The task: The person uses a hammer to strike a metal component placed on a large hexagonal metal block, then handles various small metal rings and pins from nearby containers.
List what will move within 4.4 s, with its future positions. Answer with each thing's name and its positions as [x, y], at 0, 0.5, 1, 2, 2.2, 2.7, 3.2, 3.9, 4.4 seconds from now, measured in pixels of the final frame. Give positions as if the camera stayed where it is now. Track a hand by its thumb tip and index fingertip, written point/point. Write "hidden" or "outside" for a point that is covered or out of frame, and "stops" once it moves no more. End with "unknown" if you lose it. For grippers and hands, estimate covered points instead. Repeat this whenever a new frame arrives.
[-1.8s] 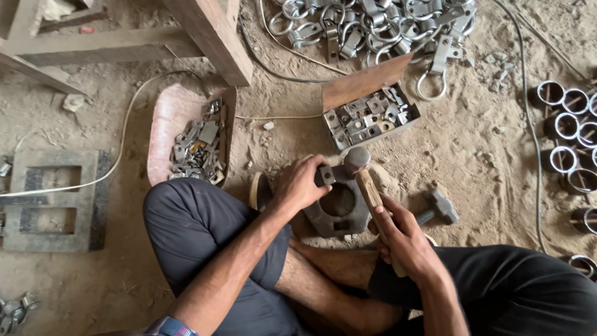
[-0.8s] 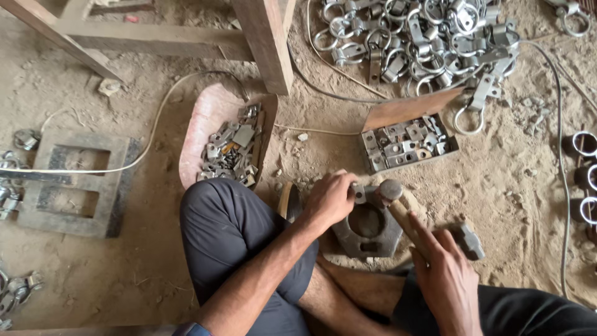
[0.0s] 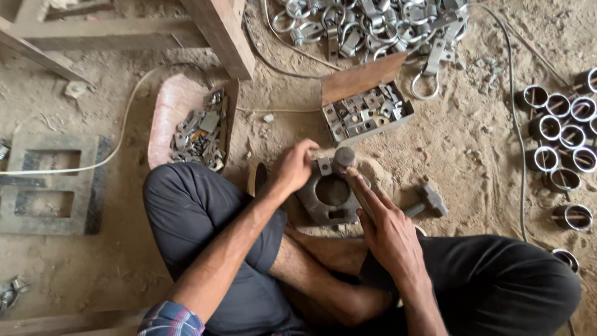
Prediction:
wooden-handled hammer: [357, 185] [337, 177] [334, 178] [374, 191] [373, 189] [370, 190] [372, 187] [364, 183] [366, 182]
small metal plate with hole: [325, 166] [325, 166] [334, 148] [356, 110] hidden hidden hidden hidden hidden
small metal plate with hole: hidden hidden hidden hidden hidden hidden [298, 134] [332, 167] [330, 167]
left hand: [307, 159]/[316, 149] [291, 138]/[298, 124] [302, 149]/[309, 135] [363, 113]/[357, 107] [280, 84]/[277, 84] [190, 124]/[178, 110] [296, 143]/[302, 136] [333, 172]/[331, 161] [334, 183]/[328, 159]
right hand: [360, 213]/[359, 173] [337, 204]/[337, 166] [333, 203]/[337, 168] [366, 218]/[374, 173] [366, 222]/[375, 174] [364, 223]/[370, 175] [367, 220]/[372, 172] [359, 216]/[366, 168] [358, 214]/[367, 169]

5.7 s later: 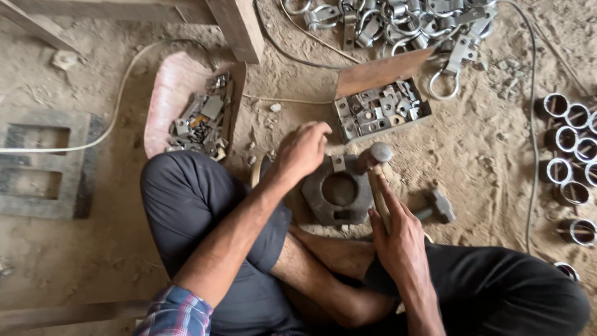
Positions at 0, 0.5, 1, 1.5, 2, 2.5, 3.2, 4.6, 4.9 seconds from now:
wooden-handled hammer: [379, 184] [380, 182] [358, 186] [359, 183] [373, 182] [369, 186] [371, 181] [357, 183] [374, 186]
small metal plate with hole: [339, 163] [339, 163] hidden hidden hidden [344, 151] [337, 155] hidden [337, 168]
left hand: [323, 141]/[327, 132] [305, 129]/[316, 120] [311, 136]/[320, 125] [300, 107]/[312, 104] [336, 166]/[348, 146] [341, 165]/[345, 146] [340, 163]/[338, 151] [318, 138]/[326, 129] [312, 123]/[324, 117]
right hand: [371, 211]/[381, 172] [366, 202]/[378, 172] [355, 210]/[359, 172] [354, 212]/[361, 170] [367, 209]/[379, 171] [366, 216]/[377, 169] [365, 211]/[378, 169] [353, 210]/[359, 171] [360, 207]/[377, 175]

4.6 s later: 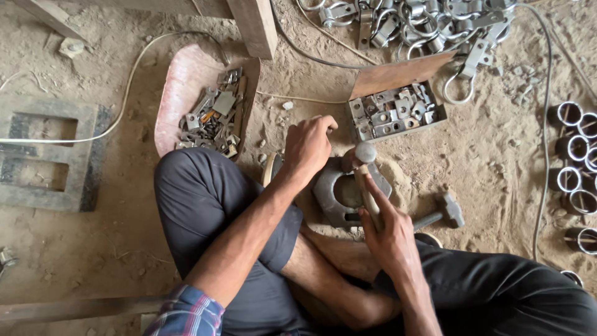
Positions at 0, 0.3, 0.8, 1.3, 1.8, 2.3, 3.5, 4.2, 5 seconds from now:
wooden-handled hammer: [367, 185] [385, 188] [365, 182] [395, 179] [391, 182] [390, 183] [352, 179] [372, 182] [381, 185]
small metal plate with hole: hidden [348, 169] [351, 165] [354, 160] [349, 161] [342, 156] hidden [341, 130] hidden
left hand: [324, 136]/[333, 128] [319, 122]/[333, 115] [325, 124]/[341, 114] [346, 173]/[353, 114] [346, 171]/[351, 144] [341, 163]/[352, 136] [311, 122]/[324, 104] [332, 127]/[331, 124] [409, 91]/[414, 94]
right hand: [362, 212]/[369, 173] [370, 209]/[388, 178] [363, 211]/[368, 169] [390, 210]/[398, 169] [385, 211]/[394, 166] [382, 211]/[391, 166] [352, 207]/[353, 164] [365, 212]/[379, 170] [374, 217]/[384, 172]

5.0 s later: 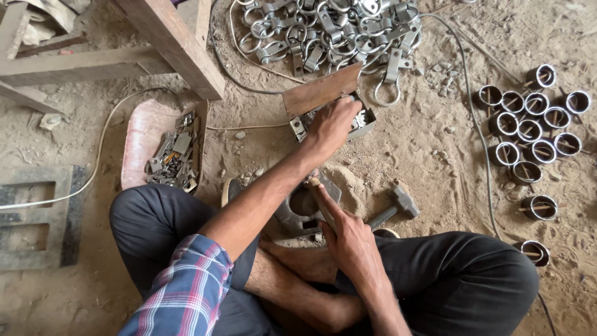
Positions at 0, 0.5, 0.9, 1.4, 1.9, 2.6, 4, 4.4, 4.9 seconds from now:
small metal plate with hole: hidden hidden hidden [238, 160] [288, 169] [281, 181] [288, 172] stops
left hand: [345, 109]/[351, 112] [224, 124]/[225, 111] [168, 166]/[171, 147] [249, 159]/[250, 155] [293, 174]/[298, 162] [266, 156]/[280, 139] [292, 164]/[300, 162] [300, 192]/[292, 165] [282, 168]/[275, 152]
right hand: [320, 224]/[319, 182] [332, 230]/[333, 187] [329, 231]/[333, 188] [323, 228]/[326, 186] [322, 225]/[322, 182] [320, 215]/[329, 183] [324, 221]/[326, 185] [324, 219]/[324, 182] [317, 214]/[319, 179]

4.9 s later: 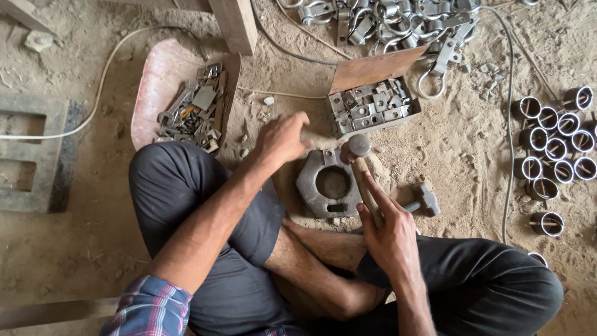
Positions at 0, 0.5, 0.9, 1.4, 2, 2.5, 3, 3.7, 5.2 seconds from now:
wooden-handled hammer: [363, 177] [348, 173] [367, 170] [375, 171] [373, 171] [375, 178] [367, 176] [365, 176] [331, 170]
small metal plate with hole: [330, 157] [330, 148] [329, 141] [420, 92] hidden hidden hidden hidden hidden
left hand: [309, 144]/[304, 125] [300, 127]/[309, 115] [319, 146]/[323, 141] [397, 99]/[404, 88] [412, 92]/[420, 88] [248, 77]/[256, 62] [199, 136]/[205, 120] [193, 89]/[197, 75] [288, 109]/[302, 102]
right hand: [357, 204]/[367, 168] [347, 206]/[352, 168] [361, 200]/[371, 164] [368, 203]/[380, 161] [367, 208]/[378, 164] [370, 211]/[380, 170] [359, 208]/[374, 172] [360, 209]/[372, 170] [332, 200]/[332, 160]

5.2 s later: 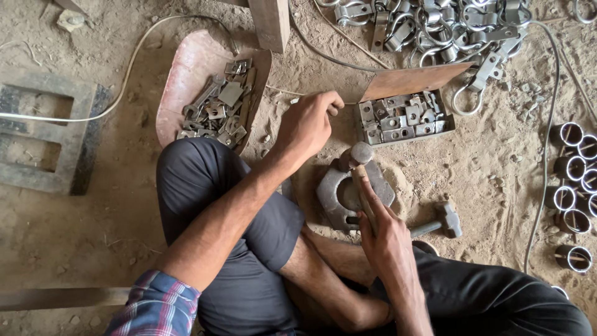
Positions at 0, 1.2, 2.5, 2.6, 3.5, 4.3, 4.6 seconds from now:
wooden-handled hammer: [363, 184] [392, 189] [384, 191] stops
left hand: [320, 114]/[335, 108] [341, 163]/[352, 156] [343, 172]/[344, 150] stops
right hand: [361, 215]/[365, 174] [382, 220]/[396, 179] [382, 224]/[393, 178] [381, 224]/[393, 177] [382, 225]/[394, 179] [381, 226]/[386, 179] [381, 227]/[386, 178]

